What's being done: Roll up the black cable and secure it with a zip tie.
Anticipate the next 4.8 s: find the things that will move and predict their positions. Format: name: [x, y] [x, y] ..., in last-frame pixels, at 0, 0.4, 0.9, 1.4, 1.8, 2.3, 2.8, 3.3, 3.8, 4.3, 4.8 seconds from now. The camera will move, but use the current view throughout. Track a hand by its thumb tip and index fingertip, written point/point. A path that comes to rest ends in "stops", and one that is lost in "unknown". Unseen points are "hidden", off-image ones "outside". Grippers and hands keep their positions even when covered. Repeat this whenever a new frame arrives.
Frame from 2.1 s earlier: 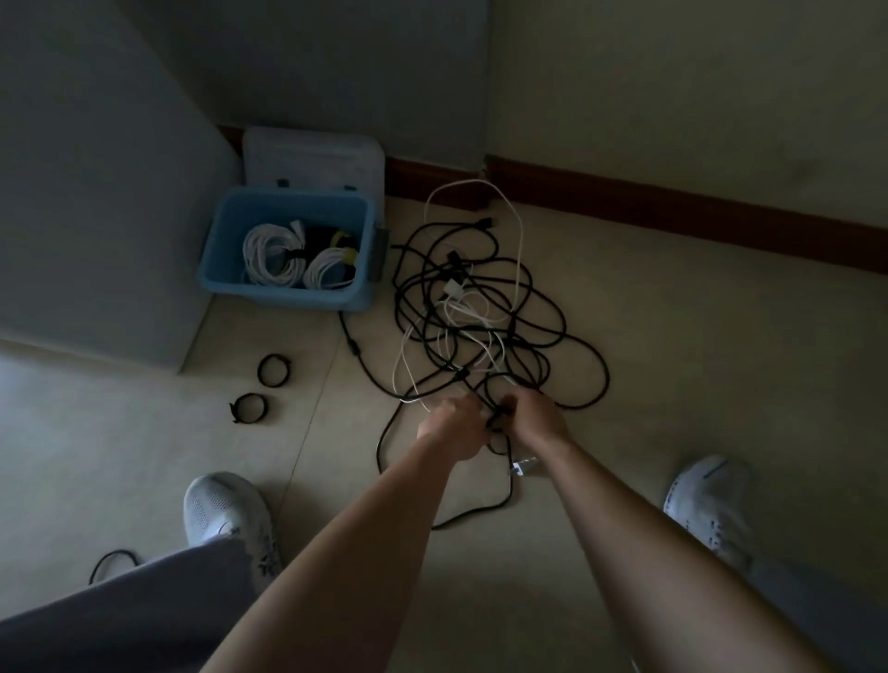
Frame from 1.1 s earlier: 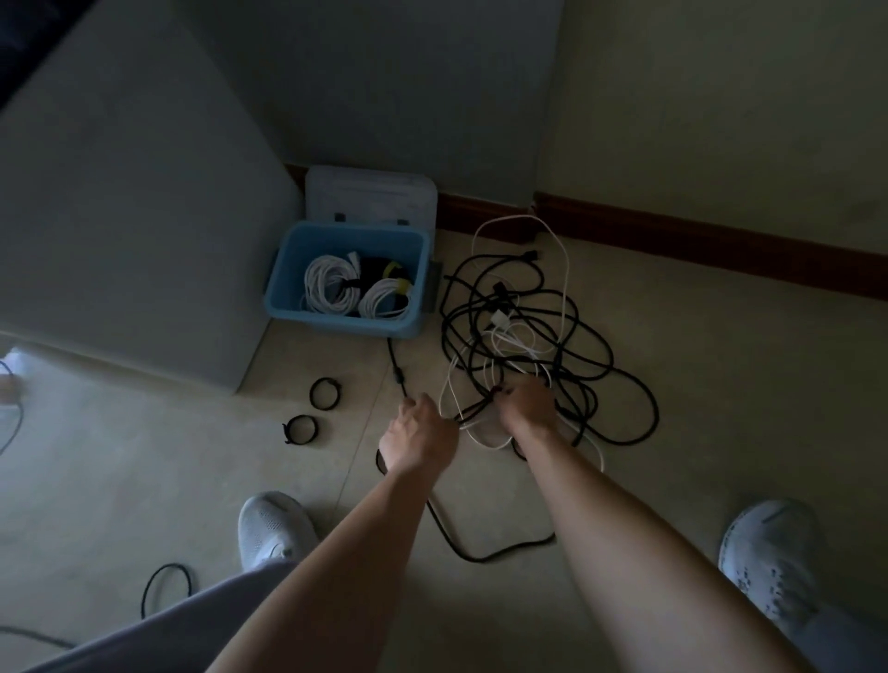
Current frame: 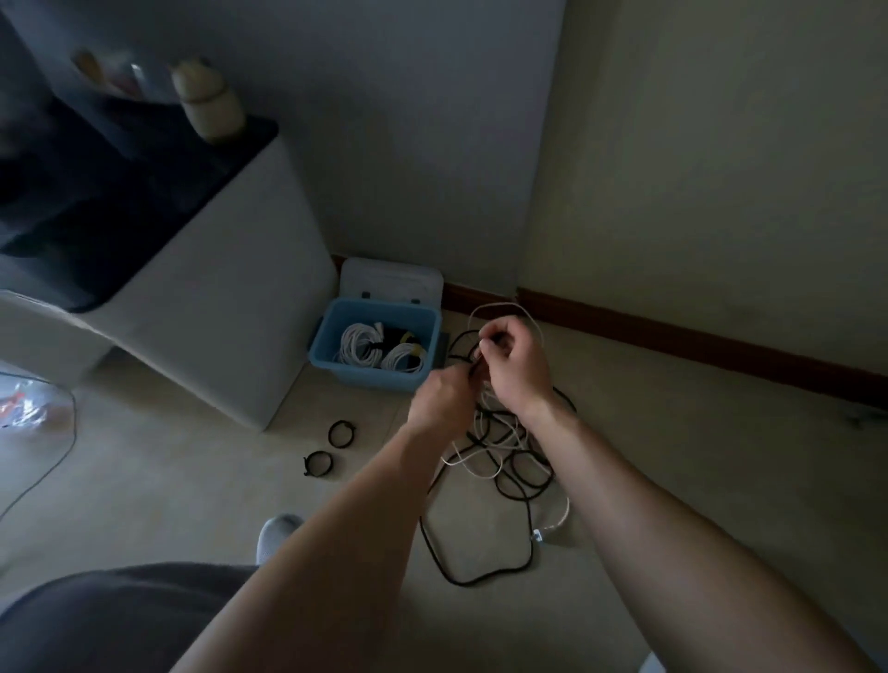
black USB cable: [486, 395] [512, 370] [548, 360] [547, 349] [563, 347] [565, 282] [510, 305] [583, 293] [582, 273] [458, 223] [445, 293]
left hand: [474, 377]/[472, 384] [544, 294]/[547, 337] [523, 198]/[515, 210] [527, 228]/[513, 285] [584, 194]/[578, 247] [399, 78]/[434, 65] [463, 170]/[497, 185] [599, 216]/[558, 328] [573, 229]/[582, 257] [419, 119]/[454, 99] [398, 142]/[404, 117]
right hand: [485, 342]/[483, 337] [506, 247]/[511, 263] [552, 233]/[553, 253] [566, 244]/[573, 259] [604, 202]/[627, 252] [569, 270]/[573, 320] [515, 306]/[482, 297] [542, 301]/[633, 268] [655, 246]/[655, 308] [552, 295]/[581, 340] [494, 332]/[486, 343]

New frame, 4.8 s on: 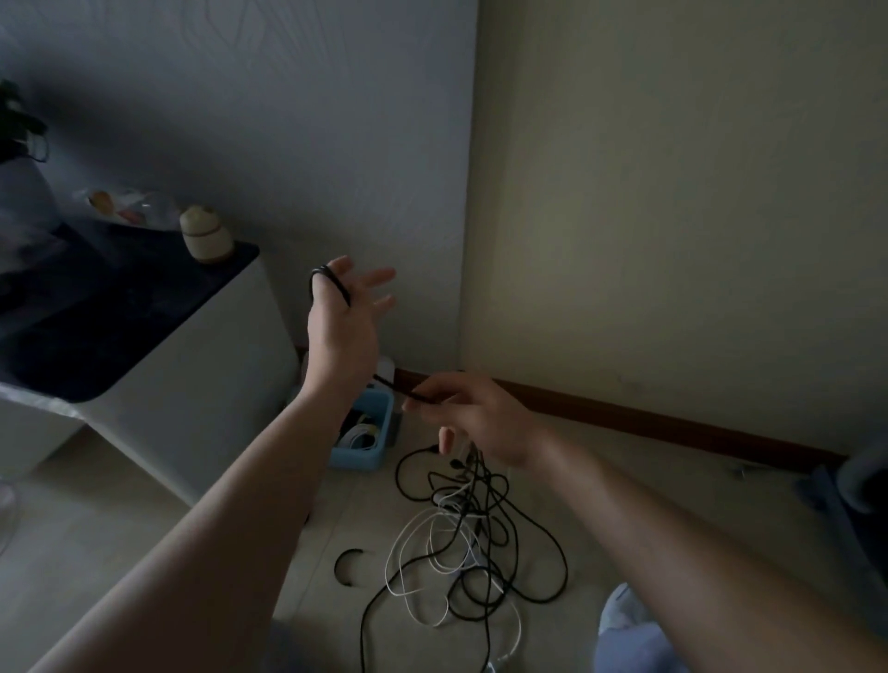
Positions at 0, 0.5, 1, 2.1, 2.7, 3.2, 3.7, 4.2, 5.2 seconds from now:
black USB cable: [382, 377] [391, 392] [437, 379] [366, 319] [435, 370] [459, 381] [398, 323] [362, 305] [446, 345]
left hand: [352, 284]/[356, 269] [383, 312]/[389, 288] [457, 341]/[461, 397] [328, 255]/[353, 269] [437, 344]/[442, 371] [466, 332]/[454, 370] [364, 259]/[371, 289] [385, 291]/[400, 308] [432, 287]/[418, 329]
right hand: [414, 403]/[408, 410] [420, 418]/[405, 431] [450, 355]/[484, 351] [473, 391]/[489, 419] [462, 359]/[454, 361] [477, 334]/[510, 367] [475, 401]/[493, 431] [443, 378]/[431, 391] [491, 340]/[510, 389]

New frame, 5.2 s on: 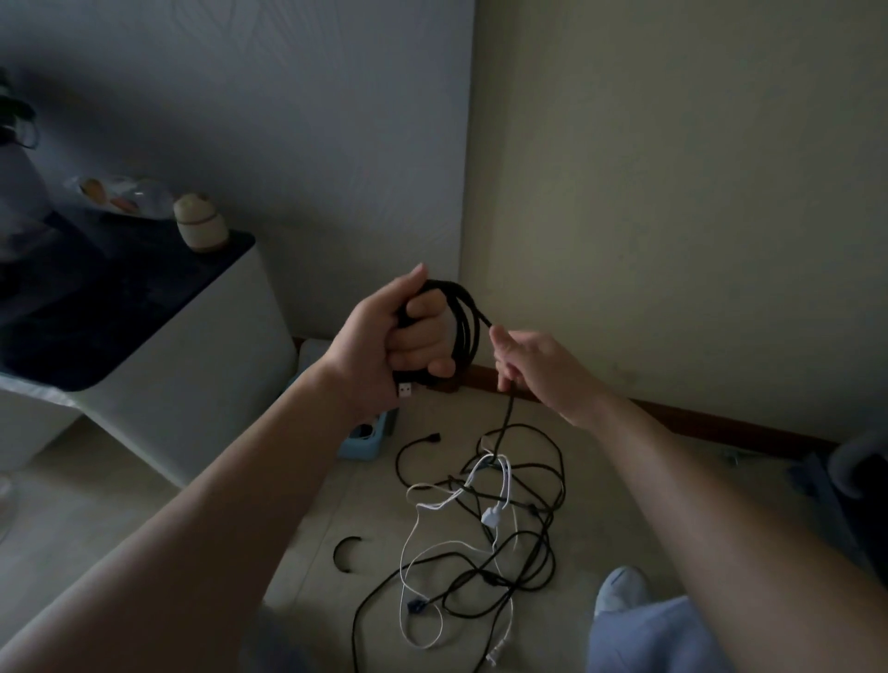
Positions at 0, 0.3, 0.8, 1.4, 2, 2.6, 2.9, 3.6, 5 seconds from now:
black USB cable: [444, 330] [402, 314] [373, 288] [436, 379] [437, 340] [406, 314] [382, 286] [438, 375] [419, 361]
thin white cable with plug: [469, 527] [469, 527] [469, 527] [469, 527] [469, 527] [469, 527] [469, 527] [478, 488] [461, 541]
left hand: [429, 272]/[415, 313] [370, 250]/[395, 275] [376, 262]/[431, 287] [479, 350]/[440, 394] [426, 283]/[405, 320] [389, 252]/[444, 267] [426, 280]/[418, 268] [457, 367]/[424, 380] [420, 315]/[390, 338]
right hand: [488, 326]/[507, 375] [474, 367]/[481, 394] [444, 380]/[432, 401] [446, 371]/[486, 370] [490, 336]/[518, 372] [445, 387]/[437, 400] [430, 404]/[431, 412] [491, 407]/[473, 400] [444, 376]/[430, 374]

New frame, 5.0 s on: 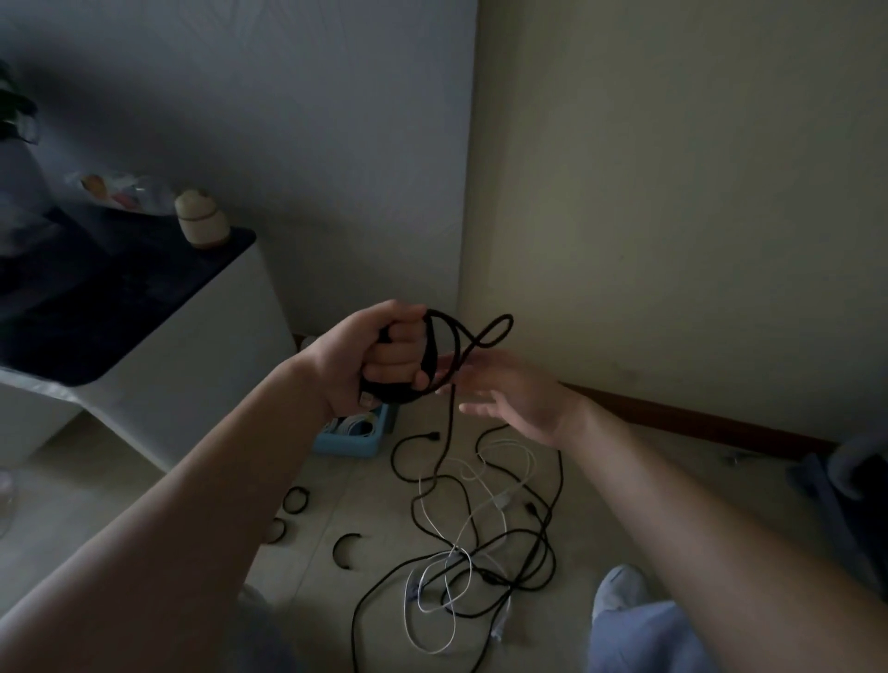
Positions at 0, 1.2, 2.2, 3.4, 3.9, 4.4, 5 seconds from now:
black USB cable: [420, 358] [432, 374] [347, 295] [388, 306] [290, 274] [408, 345] [443, 357]
left hand: [422, 311]/[392, 335] [442, 328]/[403, 355] [365, 273]/[386, 287] [367, 245]/[377, 273] [315, 241]/[329, 256] [432, 320]/[436, 373] [449, 308]/[446, 351]
right hand: [445, 373]/[431, 371] [520, 280]/[483, 321] [411, 378]/[412, 402] [473, 359]/[486, 396] [434, 382]/[419, 397] [468, 296]/[460, 334] [483, 321]/[487, 354]

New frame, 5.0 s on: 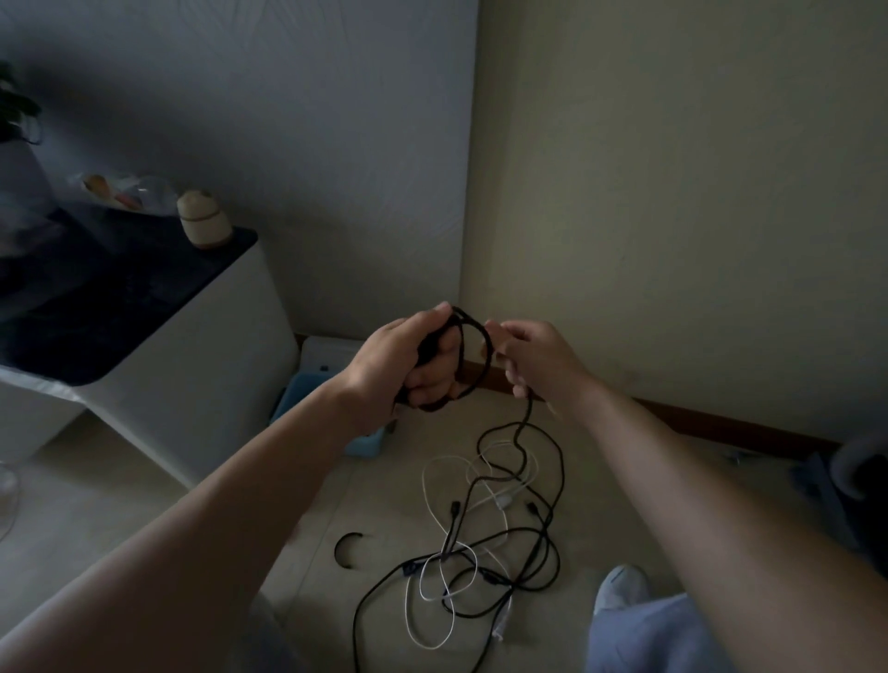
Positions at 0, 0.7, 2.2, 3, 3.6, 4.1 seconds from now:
black USB cable: [444, 357] [329, 290] [394, 305] [387, 314] [449, 366] [377, 309]
left hand: [449, 308]/[446, 350] [291, 225]/[327, 266] [358, 249]/[385, 280] [425, 317]/[431, 324] [461, 322]/[442, 381] [350, 245]/[373, 282]
right hand: [484, 320]/[488, 353] [450, 405]/[440, 436] [468, 361]/[465, 398] [429, 363]/[425, 379] [497, 315]/[497, 322] [458, 384]/[440, 399]

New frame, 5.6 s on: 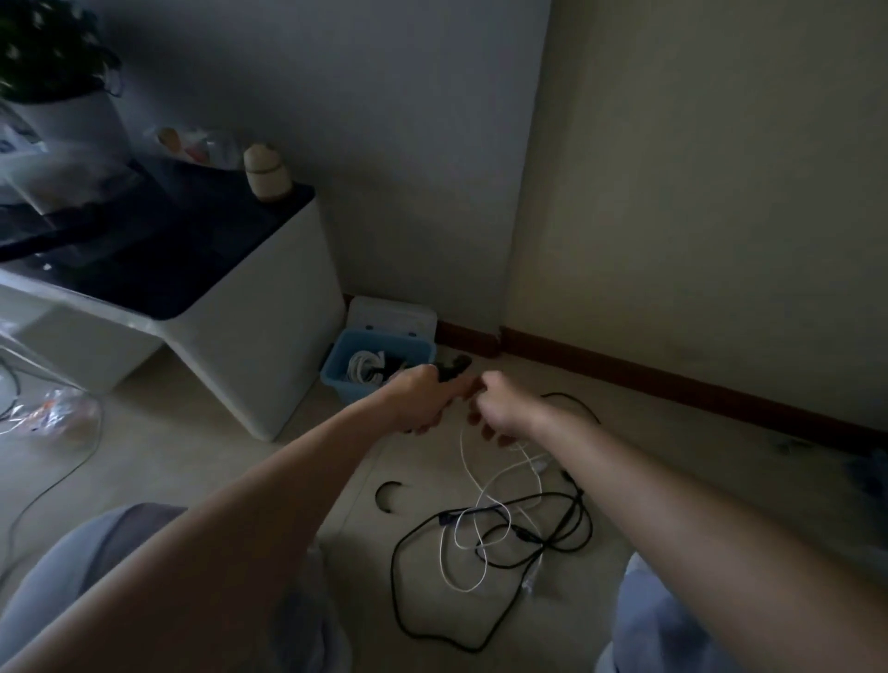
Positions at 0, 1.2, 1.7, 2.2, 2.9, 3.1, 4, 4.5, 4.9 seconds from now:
black USB cable: [441, 377] [354, 461] [376, 386] [411, 307] [449, 310] [456, 313] [491, 325] [491, 323] [502, 325]
black cable tie strap: [380, 494] [372, 493] [431, 401] [514, 271] [488, 291] [498, 284] [523, 303] [513, 296] [524, 296]
left hand: [474, 376]/[448, 410] [375, 447]/[374, 464] [394, 346]/[414, 370] [417, 252]/[459, 283] [457, 257]/[496, 283] [463, 259]/[500, 282] [495, 256]/[534, 287] [488, 263]/[538, 289] [485, 283]/[525, 299]
right hand: [473, 393]/[465, 398] [370, 514]/[376, 515] [444, 399]/[421, 396] [503, 254]/[506, 277] [495, 296]/[511, 294] [506, 285]/[524, 286] [498, 322]/[501, 308] [489, 322]/[486, 312] [484, 324]/[484, 316]

